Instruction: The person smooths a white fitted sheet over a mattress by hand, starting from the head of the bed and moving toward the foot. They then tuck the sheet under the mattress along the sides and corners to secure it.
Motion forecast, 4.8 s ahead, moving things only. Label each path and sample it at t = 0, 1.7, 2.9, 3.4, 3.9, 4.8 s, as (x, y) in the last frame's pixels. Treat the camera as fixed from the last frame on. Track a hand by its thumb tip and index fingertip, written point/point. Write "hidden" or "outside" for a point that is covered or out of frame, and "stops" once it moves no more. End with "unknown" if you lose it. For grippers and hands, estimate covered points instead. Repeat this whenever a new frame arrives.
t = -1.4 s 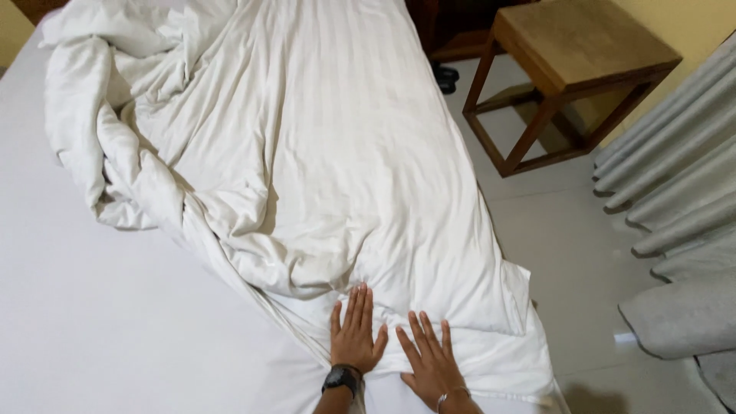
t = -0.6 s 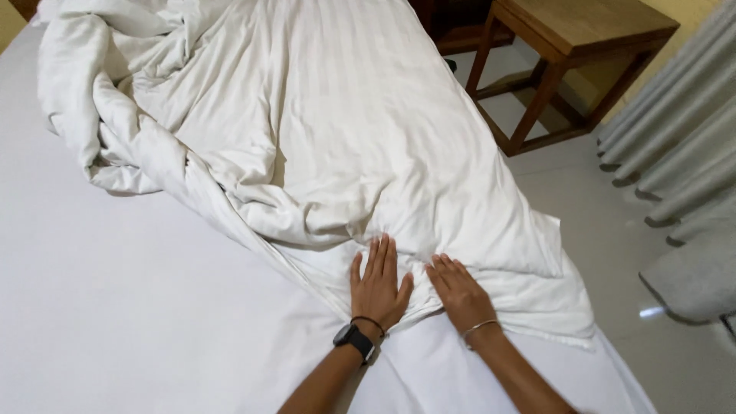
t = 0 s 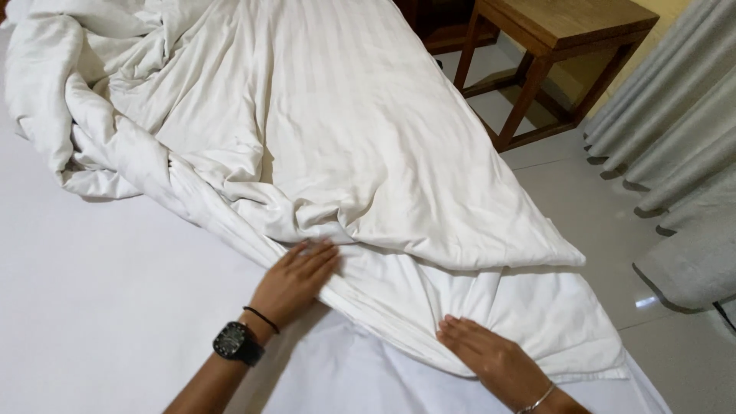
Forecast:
white striped duvet: (305, 144) (324, 178) (327, 191) (340, 198) (327, 194) (331, 179)
left hand: (330, 282)/(340, 254) (356, 394)/(363, 389) (379, 394)/(373, 331) (369, 411)/(367, 402) (390, 406)/(385, 405) (391, 392)/(382, 388)
right hand: (461, 354)/(437, 335) (519, 411)/(502, 382) (440, 384)/(419, 358) outside (596, 389)/(563, 355) (608, 383)/(593, 354)

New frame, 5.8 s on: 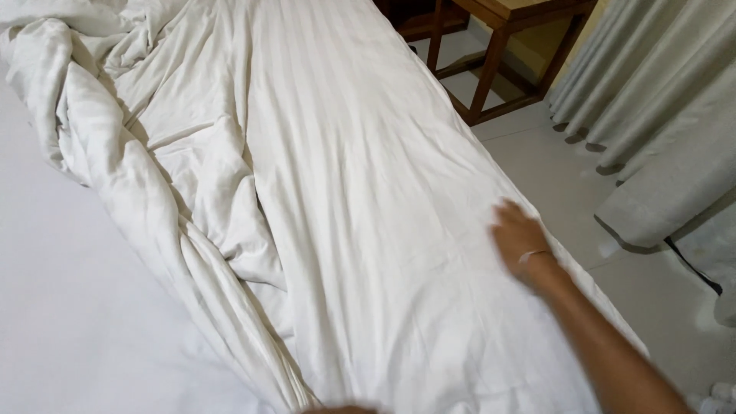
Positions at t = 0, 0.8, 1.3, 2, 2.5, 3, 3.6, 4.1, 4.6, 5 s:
white striped duvet: (305, 184) (319, 194) (327, 194) (303, 200) (302, 193) (293, 208) (298, 196) (282, 210) (271, 217) (293, 221)
right hand: (498, 233)/(498, 216) (538, 275)/(559, 258) (385, 333)/(388, 297) (385, 319)/(391, 283) (387, 342)/(386, 302) outside outside outside outside outside

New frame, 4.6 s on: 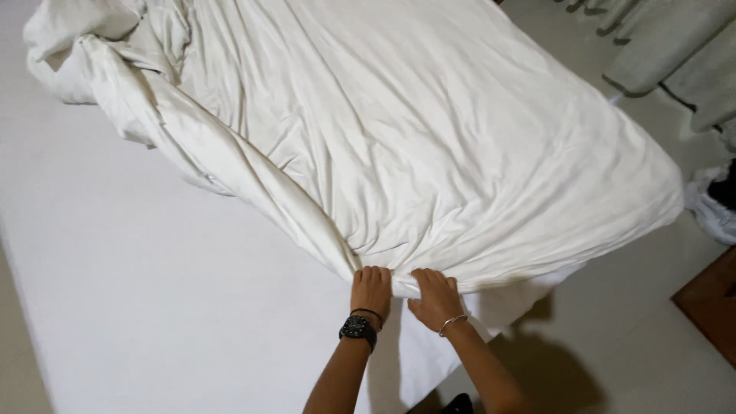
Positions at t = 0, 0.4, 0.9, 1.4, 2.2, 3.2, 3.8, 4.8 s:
white striped duvet: (362, 115) (379, 115) (403, 124) (390, 130) (384, 143) (377, 161) (376, 163) (363, 162)
left hand: (385, 285)/(383, 276) (381, 281)/(382, 272) (374, 303)/(364, 306) (386, 346)/(380, 353) (329, 302)/(320, 303) (346, 388)/(339, 379) (305, 371)/(291, 376) (277, 369)/(270, 365)
right hand: (412, 304)/(411, 278) (418, 314)/(412, 299) (451, 332)/(443, 325) (463, 350)/(454, 333) (420, 354)/(411, 349) (377, 408)/(364, 388) (375, 401)/(365, 385) outside/(373, 404)

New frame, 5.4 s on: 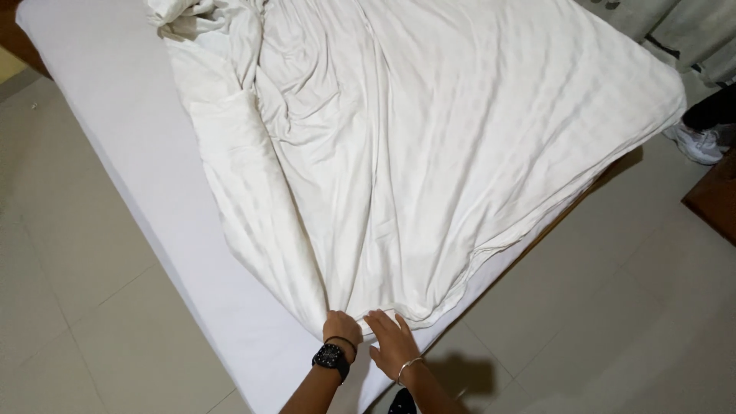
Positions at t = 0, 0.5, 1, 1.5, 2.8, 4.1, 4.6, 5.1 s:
white striped duvet: (408, 115) (409, 127) (398, 151) (400, 150) (368, 169) (366, 181) (334, 219) (313, 222)
left hand: (350, 336)/(341, 339) (338, 340)/(338, 330) (310, 339)/(300, 336) (326, 406)/(319, 392) (309, 388)/(298, 391) outside outside (153, 337)/(165, 330)
right hand: (376, 350)/(367, 317) (370, 378)/(361, 362) (392, 397)/(385, 382) (350, 395)/(348, 389) (372, 408)/(365, 391) (309, 353)/(333, 342) (223, 373)/(259, 344) (234, 328)/(247, 313)

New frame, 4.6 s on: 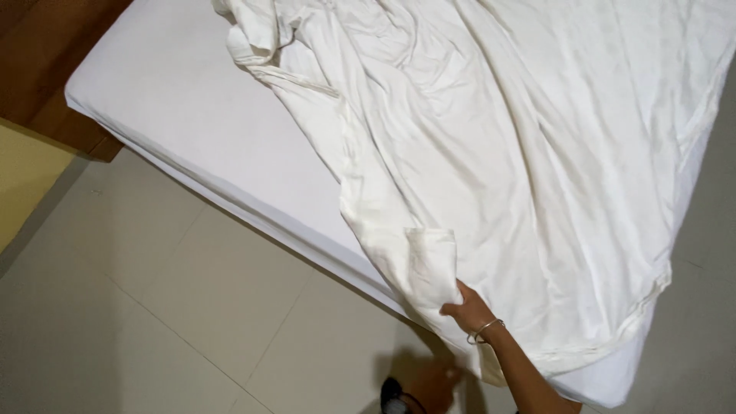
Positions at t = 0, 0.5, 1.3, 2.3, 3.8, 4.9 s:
white striped duvet: (495, 121) (473, 133) (424, 123) (410, 107) (427, 100) (394, 89)
left hand: (450, 384)/(458, 375) (347, 314)/(356, 303) (293, 260)/(301, 246) (262, 226)/(275, 210) (254, 225)/(261, 221) (263, 128)/(268, 131)
right hand: (446, 311)/(454, 277) (429, 270)/(432, 252) (344, 221)/(364, 207) (340, 223)/(350, 215) (327, 205)/(333, 196) (275, 151)/(289, 145)

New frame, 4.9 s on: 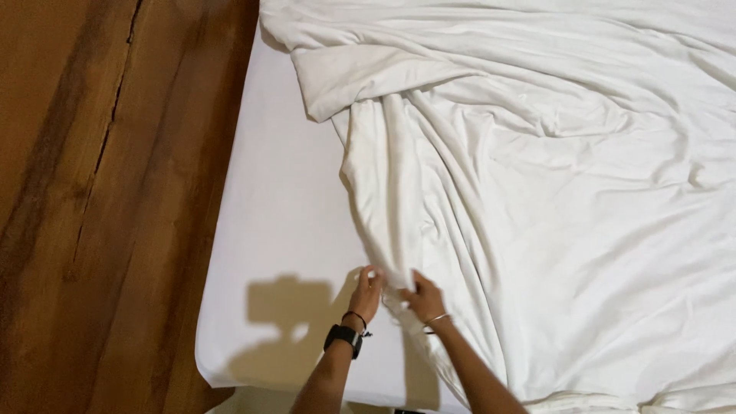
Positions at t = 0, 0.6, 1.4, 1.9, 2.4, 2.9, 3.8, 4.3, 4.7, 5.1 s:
white striped duvet: (552, 167) (507, 154) (464, 125) (446, 134) (471, 150) (481, 129) (453, 121) (453, 107) (447, 105) (427, 101)
left hand: (381, 273)/(376, 266) (283, 277)/(278, 278) (317, 377)/(305, 365) (310, 274)/(298, 278) (272, 225)/(271, 225) (268, 283)/(276, 254) (294, 254)/(287, 261) (273, 255)/(267, 241) (265, 269)/(272, 243) (299, 247)/(298, 238)
right hand: (405, 292)/(410, 274) (334, 375)/(322, 358) (348, 264)/(346, 256) (362, 294)/(350, 263) (354, 269)/(353, 246) (361, 276)/(354, 266) (406, 233)/(402, 222) (405, 227)/(401, 223) (412, 227)/(408, 216) (437, 205)/(423, 190)

